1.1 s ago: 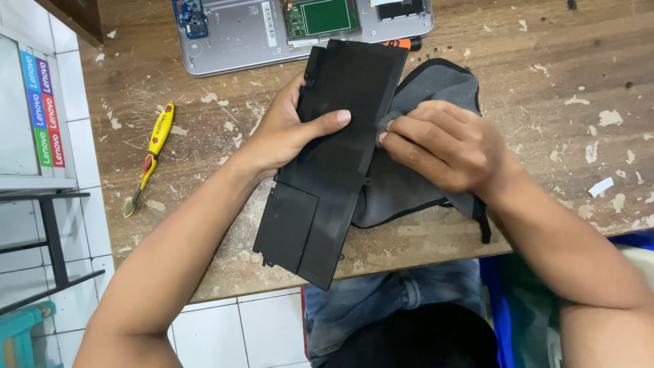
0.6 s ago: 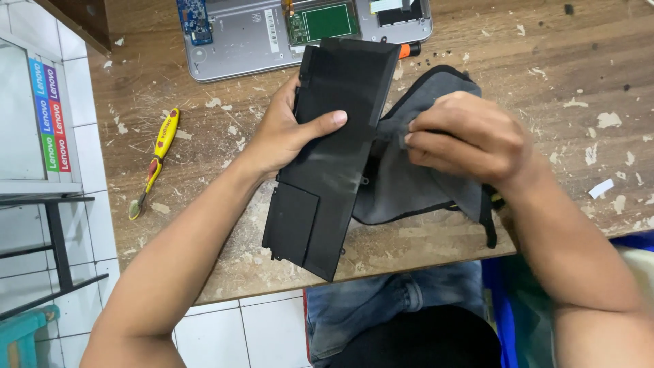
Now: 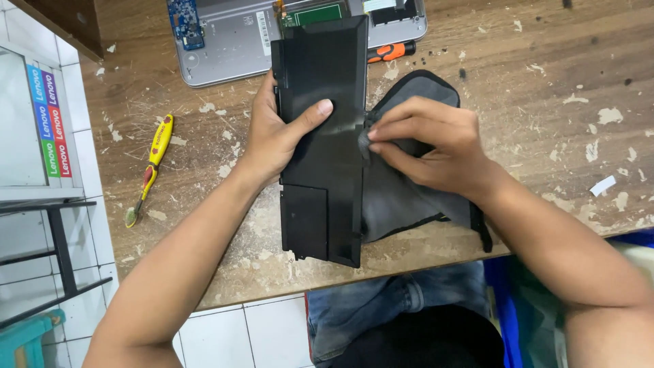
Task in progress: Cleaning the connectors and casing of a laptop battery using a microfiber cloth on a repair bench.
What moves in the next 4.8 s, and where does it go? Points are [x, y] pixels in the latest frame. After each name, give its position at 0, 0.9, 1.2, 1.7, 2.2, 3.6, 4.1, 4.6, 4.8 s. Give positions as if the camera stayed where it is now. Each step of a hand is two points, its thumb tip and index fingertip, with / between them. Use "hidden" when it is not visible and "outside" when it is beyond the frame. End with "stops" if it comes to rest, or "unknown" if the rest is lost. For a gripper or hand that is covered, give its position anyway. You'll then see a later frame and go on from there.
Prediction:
black laptop battery: [321, 143] [318, 146] [323, 148] [322, 142] [315, 141] [315, 136] [321, 158] [307, 132] [307, 130]
gray microfiber cloth: [419, 167] [411, 179] [414, 172] [417, 165] [412, 173] [418, 163] [416, 167] [414, 164] [416, 161]
left hand: [328, 105]/[308, 69] [326, 105]/[308, 64] [332, 106]/[312, 65] [333, 99]/[311, 72] [320, 93]/[299, 74] [315, 86]/[292, 73] [335, 97]/[315, 86] [311, 88]/[293, 60] [310, 88]/[289, 58]
right hand: [369, 142]/[373, 139] [357, 156]/[360, 154] [367, 127]/[372, 127] [370, 118]/[373, 113] [356, 144]/[352, 149] [372, 154]/[364, 147] [364, 173]/[363, 164] [395, 133]/[395, 142] [378, 146]/[382, 141]

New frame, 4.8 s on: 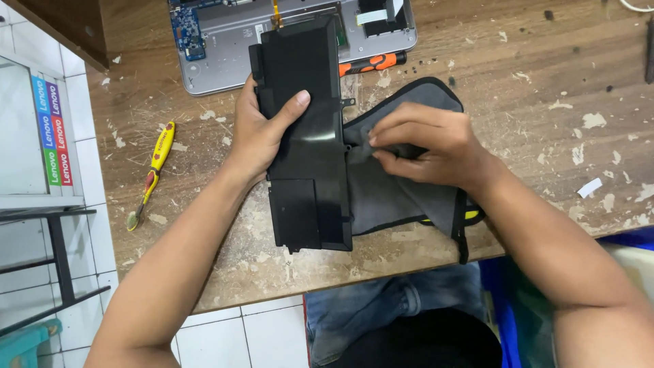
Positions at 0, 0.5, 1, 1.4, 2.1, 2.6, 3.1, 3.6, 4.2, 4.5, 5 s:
black laptop battery: [305, 136] [306, 136] [310, 131] [304, 129] [305, 130] [307, 130] [300, 126] [298, 124] [306, 125] [307, 125] [302, 126]
gray microfiber cloth: [407, 164] [404, 168] [398, 169] [400, 173] [398, 174] [399, 168] [403, 174] [399, 173] [403, 170] stops
left hand: [306, 96]/[287, 68] [310, 100]/[287, 73] [304, 89]/[276, 65] [294, 87]/[274, 65] [295, 89]/[266, 70] [303, 91]/[275, 69] [288, 84]/[264, 68] [292, 84]/[261, 66] [297, 84]/[237, 76] [297, 86]/[239, 77] [297, 86]/[259, 64]
right hand: [371, 150]/[375, 145] [352, 164]/[354, 160] [354, 138]/[357, 143] [359, 173]/[368, 167] [355, 173]/[357, 171] [356, 138]/[359, 142] [367, 186]/[366, 184] [360, 181]/[354, 184] [352, 143]/[348, 142] [359, 133]/[360, 133] [359, 179]/[354, 177]

